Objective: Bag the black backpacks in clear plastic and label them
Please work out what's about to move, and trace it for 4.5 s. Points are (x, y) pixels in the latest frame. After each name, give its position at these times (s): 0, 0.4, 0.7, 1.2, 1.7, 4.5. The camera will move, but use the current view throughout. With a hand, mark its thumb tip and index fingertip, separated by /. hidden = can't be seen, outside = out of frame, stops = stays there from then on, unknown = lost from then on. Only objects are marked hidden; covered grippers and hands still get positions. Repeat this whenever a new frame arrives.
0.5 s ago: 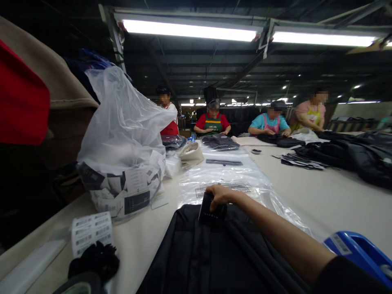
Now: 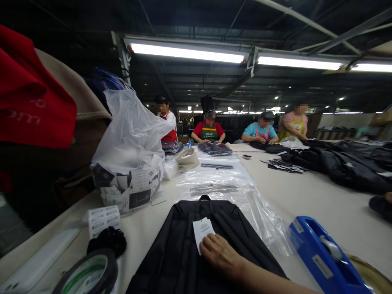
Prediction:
black backpack: (202, 253) (202, 253) (202, 253) (201, 251) (200, 248) (214, 218)
black and white hang tag: (204, 234) (201, 233) (201, 219) (212, 230) hidden hidden
right hand: (205, 253)/(201, 251) (202, 254)/(197, 255) (214, 228)/(204, 223) (221, 228)/(218, 220) unknown

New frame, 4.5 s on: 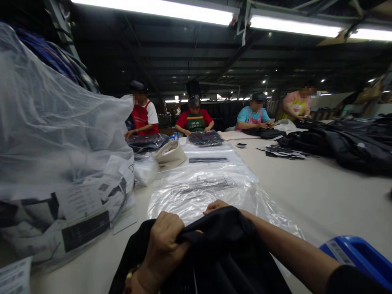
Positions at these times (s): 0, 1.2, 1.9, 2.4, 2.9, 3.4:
left hand: (194, 227)/(181, 242) (176, 190)/(176, 190) (193, 193)/(192, 194) (182, 197)/(180, 197) (189, 201)/(176, 209) (186, 199)/(177, 210)

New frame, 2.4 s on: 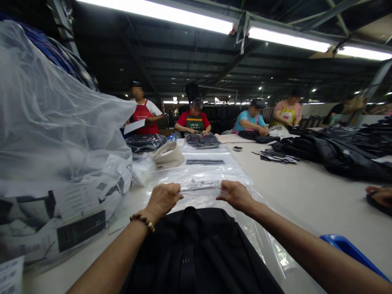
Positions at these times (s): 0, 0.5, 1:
left hand: (180, 197)/(178, 197) (188, 201)/(174, 208) (185, 199)/(176, 209)

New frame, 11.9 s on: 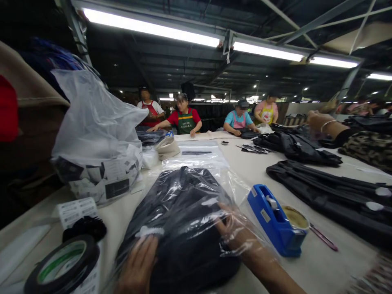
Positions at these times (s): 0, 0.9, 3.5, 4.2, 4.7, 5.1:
black backpack: (183, 229) (182, 227) (184, 225) (188, 220) (188, 223) (187, 223)
clear plastic bag: (184, 229) (185, 230) (186, 236) (188, 235) stops
left hand: (153, 257)/(159, 241) (159, 290)/(157, 263) (248, 262)/(240, 231) (155, 269)/(164, 245) outside/(173, 288) outside
right hand: (215, 219)/(216, 206) (219, 276)/(212, 234) unknown

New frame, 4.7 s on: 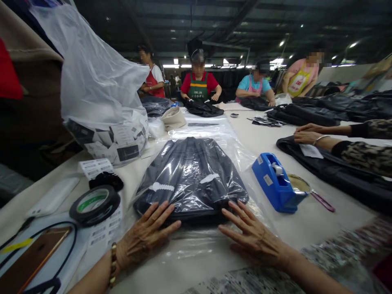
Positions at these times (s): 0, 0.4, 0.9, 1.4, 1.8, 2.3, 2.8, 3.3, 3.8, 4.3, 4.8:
black backpack: (192, 180) (191, 181) (191, 180) (191, 181) (191, 180) (191, 181) (188, 184) (189, 183) (186, 183) stops
clear plastic bag: (194, 189) (194, 190) (194, 187) (193, 187) (192, 183) (192, 183) (190, 185) (191, 183) (188, 184) stops
strip of clear tape: hidden hidden hidden hidden hidden hidden hidden hidden (300, 190) (292, 178) (303, 216)
left hand: (167, 232)/(179, 223) (168, 238)/(178, 230) (177, 261)/(180, 232) (177, 239)/(178, 233) (161, 235)/(165, 235) (157, 217)/(154, 224) (209, 229)/(219, 221) (207, 227)/(218, 220) stops
right hand: (234, 241)/(220, 228) (231, 257)/(220, 243) (231, 229)/(222, 229) (238, 235)/(224, 225) (234, 223)/(231, 226) (232, 211)/(237, 220) (242, 221)/(241, 224) (267, 208)/(267, 215) (306, 194)/(304, 194) (294, 181)/(292, 187) (302, 215)/(302, 221)

